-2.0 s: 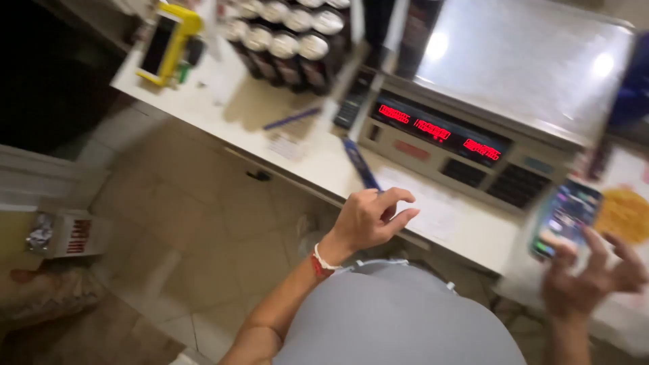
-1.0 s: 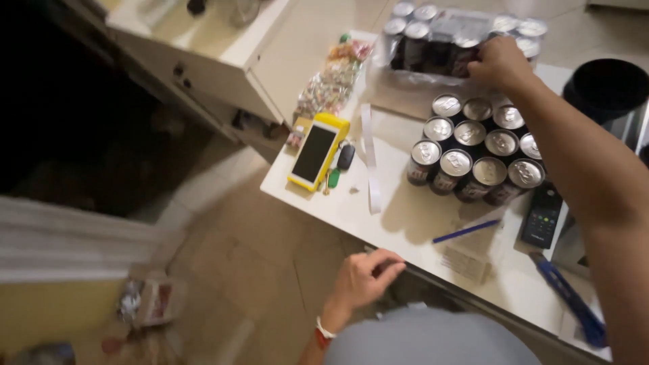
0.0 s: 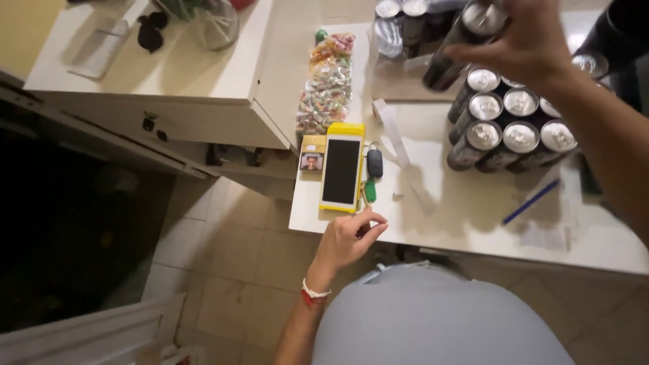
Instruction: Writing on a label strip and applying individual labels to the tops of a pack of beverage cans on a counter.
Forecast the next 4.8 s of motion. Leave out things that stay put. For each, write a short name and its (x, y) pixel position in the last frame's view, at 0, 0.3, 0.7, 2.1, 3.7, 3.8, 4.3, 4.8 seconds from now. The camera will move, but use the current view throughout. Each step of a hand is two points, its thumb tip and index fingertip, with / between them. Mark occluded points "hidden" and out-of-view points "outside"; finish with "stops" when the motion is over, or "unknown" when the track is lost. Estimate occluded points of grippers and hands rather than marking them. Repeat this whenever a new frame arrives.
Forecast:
black beverage can: (445, 72) (431, 102) (422, 109) stops
white label strip: (402, 154) (402, 154) (402, 154) (410, 167) (399, 155) (400, 155) (402, 153) (404, 152)
left hand: (384, 227)/(381, 227) (378, 241)/(377, 240) (389, 217)/(389, 217) (427, 228)/(433, 191) (423, 226)/(432, 192) (423, 227)/(430, 191) (425, 224)/(433, 191) (426, 221)/(433, 186)

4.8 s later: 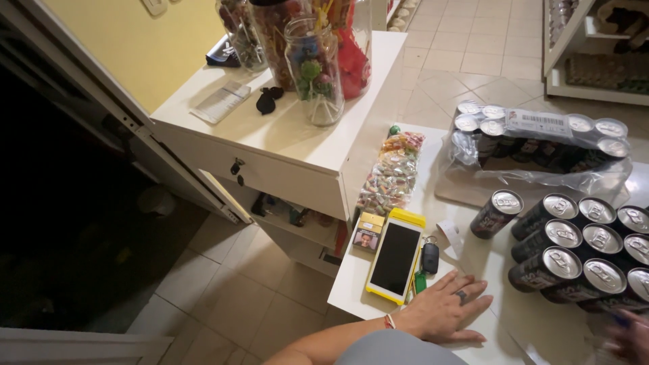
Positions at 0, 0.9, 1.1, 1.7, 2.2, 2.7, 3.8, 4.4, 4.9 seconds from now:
blue pen: hidden (539, 313) (543, 316) (554, 324) (533, 315) (529, 310) (529, 299) (529, 298) (538, 312)
left hand: (483, 338)/(492, 299) (485, 339)/(497, 303) (485, 338)/(495, 312) (487, 336)/(499, 314) (489, 336)/(490, 315) (490, 335)/(488, 314) (487, 332)/(495, 309) (485, 332)/(497, 309) (495, 321)/(491, 293)

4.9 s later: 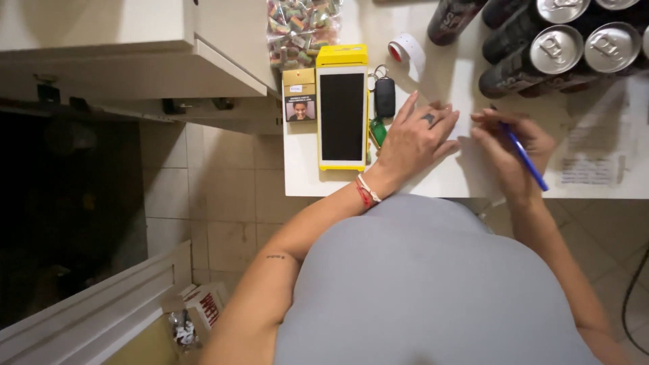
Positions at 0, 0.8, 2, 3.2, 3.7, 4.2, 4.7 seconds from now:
black beverage can: (452, 18) (452, 18) (452, 18) outside outside outside outside
blue pen: (520, 150) (510, 165) (503, 164) stops
white label strip: (420, 73) (420, 99) (436, 121) (438, 134) stops
left hand: (462, 143)/(457, 114) (458, 130)/(453, 123) (468, 127)/(452, 135) (453, 14)/outside (478, 11)/outside outside outside
right hand: (473, 129)/(486, 114) (468, 152)/(478, 137) (464, 128)/(461, 132) (466, 57)/(496, 13) (526, 105)/(555, 90) (564, 116)/(585, 105) (604, 142)/(620, 136)

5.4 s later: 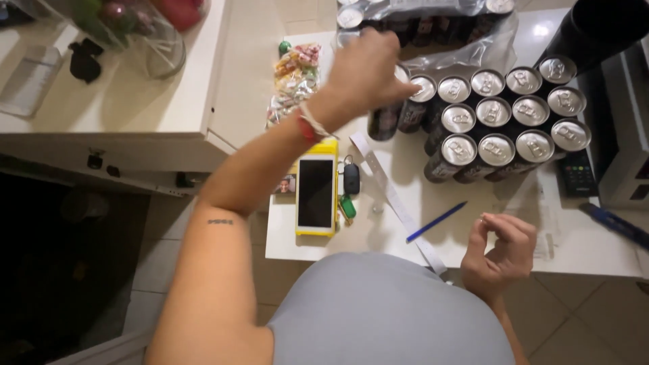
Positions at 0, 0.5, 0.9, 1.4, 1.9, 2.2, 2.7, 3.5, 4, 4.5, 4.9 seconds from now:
black beverage can: (386, 109) (400, 137) (409, 132) (416, 129) (404, 142) stops
blue pen: (437, 222) (437, 222) (437, 222) (437, 222) (437, 222) (425, 219) (456, 219) (439, 210) stops
white label strip: (394, 200) (394, 200) (394, 200) (394, 200) (387, 192) (392, 185) (395, 193) (393, 183) stops
left hand: (418, 88)/(391, 78) (440, 122)/(401, 106) (433, 139)/(403, 115) (419, 142)/(407, 115) (374, 188)/(371, 178) (389, 242)/(396, 205) (414, 259)/(414, 214) (413, 260)/(414, 225) stops
right hand: (483, 219)/(489, 217) (488, 233)/(492, 231) (479, 231)/(481, 229) (464, 224)/(463, 219) (413, 213)/(414, 193) (456, 215)/(445, 203) (485, 236)/(469, 210) (412, 196)/(419, 194) (422, 201)/(420, 203) stops

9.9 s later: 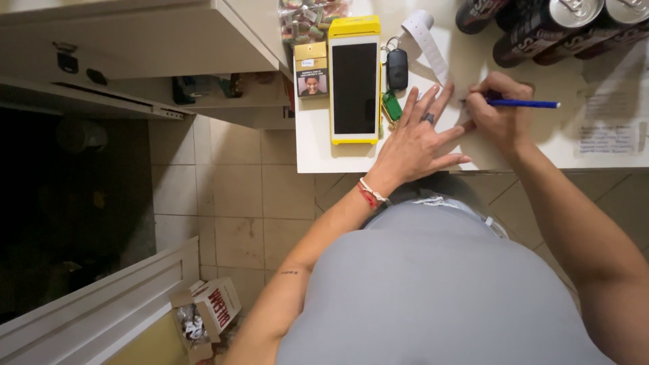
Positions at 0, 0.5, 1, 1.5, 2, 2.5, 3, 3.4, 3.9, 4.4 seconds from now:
blue pen: (512, 103) (513, 105) (530, 95) (505, 95) (506, 95) (507, 95) (507, 96) (515, 97) (555, 124) (547, 143)
white label strip: (443, 75) (442, 76) (445, 72) (444, 75) (443, 74) (444, 75) (444, 76) (445, 76) (459, 80) (465, 95)
left hand: (469, 159)/(467, 131) (469, 159)/(464, 134) (468, 157)/(479, 124) (474, 160)/(468, 129) (474, 159)/(465, 129) (468, 156)/(473, 129) (468, 156)/(474, 128) (468, 156)/(473, 129) (488, 135)/(492, 110) (497, 128)/(488, 109)
right hand: (476, 92)/(475, 97) (479, 92)/(476, 94) (489, 81)/(489, 77) (470, 87)/(468, 81) (471, 87)/(468, 83) (470, 86)/(472, 93) (472, 85)/(473, 92) (480, 79)/(479, 84) (515, 114)/(522, 96) (504, 137)/(509, 122)

